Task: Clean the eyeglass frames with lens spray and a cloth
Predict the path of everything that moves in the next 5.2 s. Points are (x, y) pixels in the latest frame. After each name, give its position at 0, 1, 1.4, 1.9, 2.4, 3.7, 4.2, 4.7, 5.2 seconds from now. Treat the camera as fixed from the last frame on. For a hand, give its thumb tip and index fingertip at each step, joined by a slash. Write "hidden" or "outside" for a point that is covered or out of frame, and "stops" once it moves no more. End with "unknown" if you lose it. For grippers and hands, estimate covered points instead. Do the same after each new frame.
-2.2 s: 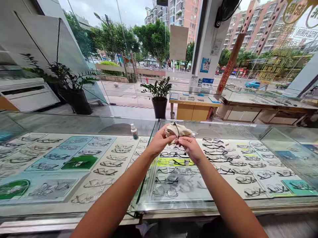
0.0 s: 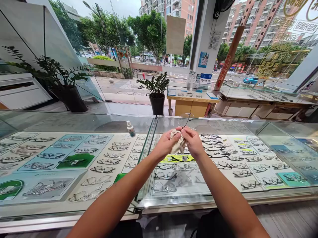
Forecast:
beige cleaning cloth: (177, 142) (173, 140) (171, 140) (174, 141) (175, 141) (156, 131) (142, 140) stops
eyeglasses with black temples: (185, 126) (181, 126) (181, 127) (182, 128) (182, 127) (185, 122) (178, 127) (176, 129) (176, 126)
left hand: (182, 134)/(183, 130) (176, 129)/(178, 131) (175, 128)/(175, 133) (177, 130)/(175, 135) (177, 130)/(175, 135) (157, 131)/(156, 130) (173, 133)/(164, 117) (178, 135)/(170, 123) (173, 129)/(158, 120)
right hand: (181, 131)/(176, 131) (181, 131)/(178, 130) (179, 132)/(177, 130) (181, 131)/(178, 131) (179, 133)/(177, 131) (187, 126)/(186, 129) (186, 129)/(183, 131) (185, 131)/(182, 130) (183, 131)/(194, 120)

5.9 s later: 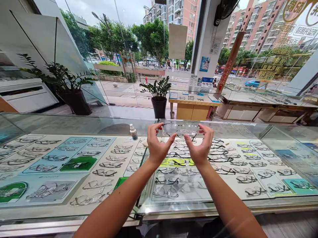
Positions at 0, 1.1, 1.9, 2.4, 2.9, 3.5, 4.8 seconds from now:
left hand: (175, 133)/(164, 124) (176, 134)/(162, 125) (176, 134)/(162, 125) (176, 133)/(162, 124) (174, 132)/(162, 122) (175, 132)/(164, 122) (179, 138)/(175, 123)
right hand: (185, 135)/(199, 125) (185, 135)/(197, 126) (186, 135)/(196, 126) (185, 136)/(197, 126) (196, 129)/(195, 125) (196, 126)/(192, 126) (182, 137)/(182, 139)

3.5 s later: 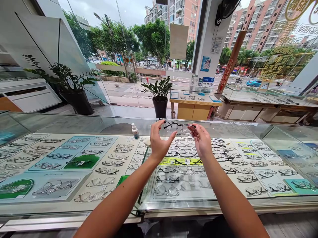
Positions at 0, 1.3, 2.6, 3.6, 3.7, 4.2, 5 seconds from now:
eyeglasses with black temples: (178, 128) (179, 132) (181, 131) (185, 92) (183, 94) (185, 97) (184, 101)
left hand: (176, 131)/(165, 121) (179, 137)/(176, 122) (180, 134)/(178, 139) (176, 105)/(154, 83) (175, 108)/(151, 84) (175, 106)/(160, 88) (178, 109)/(166, 82)
right hand: (197, 126)/(193, 125) (183, 136)/(182, 138) (183, 134)/(182, 135) (208, 105)/(211, 89) (203, 111)/(211, 90) (198, 111)/(211, 91) (201, 114)/(206, 96)

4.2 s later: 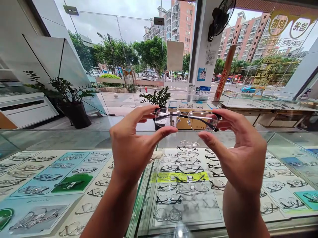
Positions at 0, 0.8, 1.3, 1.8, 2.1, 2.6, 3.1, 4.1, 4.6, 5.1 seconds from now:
eyeglasses with black temples: (186, 120) (185, 122) (189, 127) (212, 139) (215, 144) (211, 142) (210, 141) (189, 146) stops
left hand: (175, 126)/(160, 108) (179, 131)/(166, 105) (191, 137)/(188, 114) (222, 149)/(220, 150) (228, 154)/(223, 156) (214, 144)/(212, 144) (217, 143)/(215, 138) (207, 156)/(205, 156) (197, 188)/(195, 185) (201, 184)/(199, 191)
right hand: (201, 133)/(213, 111) (203, 133)/(207, 114) (197, 135)/(198, 137) (222, 149)/(217, 147) (225, 159)/(220, 152) (257, 169)/(255, 164) (254, 166)/(252, 160) (254, 166)/(254, 161) (261, 169)/(259, 165) (163, 225)/(168, 215)

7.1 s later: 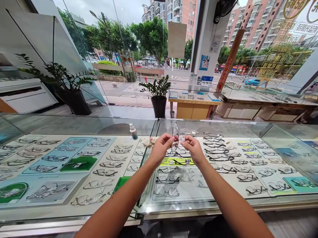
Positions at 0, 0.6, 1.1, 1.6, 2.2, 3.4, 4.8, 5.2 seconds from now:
thin metal eyeglasses with tag: (175, 138) (178, 136) (185, 135) (182, 139) (163, 130) (183, 137) (184, 137) (178, 140)
small lens spray bottle: (133, 132) (133, 132) (133, 132) (133, 132) (133, 132) (133, 132) (161, 138) (166, 141)
left hand: (176, 138)/(173, 141) (175, 137)/(173, 140) (176, 139)/(174, 142) (182, 145)/(179, 147) (166, 132)/(164, 134) (160, 130)/(164, 133) (155, 127)/(165, 143) (170, 137)/(168, 146)
right hand: (181, 142)/(182, 143) (183, 139)/(185, 143) (200, 131)/(199, 130) (182, 139)/(182, 141) (188, 137)/(188, 140) (181, 143)/(181, 141) (182, 141)/(182, 143) (177, 147)/(176, 150)

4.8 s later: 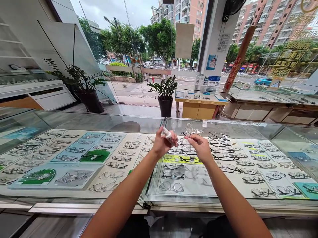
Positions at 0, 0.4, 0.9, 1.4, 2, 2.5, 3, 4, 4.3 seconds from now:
beige cleaning cloth: (153, 139) (153, 139) (153, 139) (153, 139) (153, 139) (153, 139) (153, 139) (163, 135) (160, 133)
thin metal eyeglasses with tag: (189, 135) (184, 138) (183, 139) (191, 134) stops
small lens spray bottle: (168, 135) (173, 138) (173, 139) (180, 146) (147, 127) (140, 130) stops
left hand: (163, 124)/(172, 140) (177, 134)/(175, 143) (178, 135)/(173, 144) (187, 146)/(178, 151) (152, 125)/(152, 127) (144, 131)/(142, 129) (158, 130)/(158, 128) (164, 138)/(163, 137) (163, 128)/(157, 133)
right hand: (188, 138)/(187, 140) (183, 144)/(182, 147) (181, 146)/(181, 149) (190, 137)/(187, 139) (191, 137)/(189, 139) stops

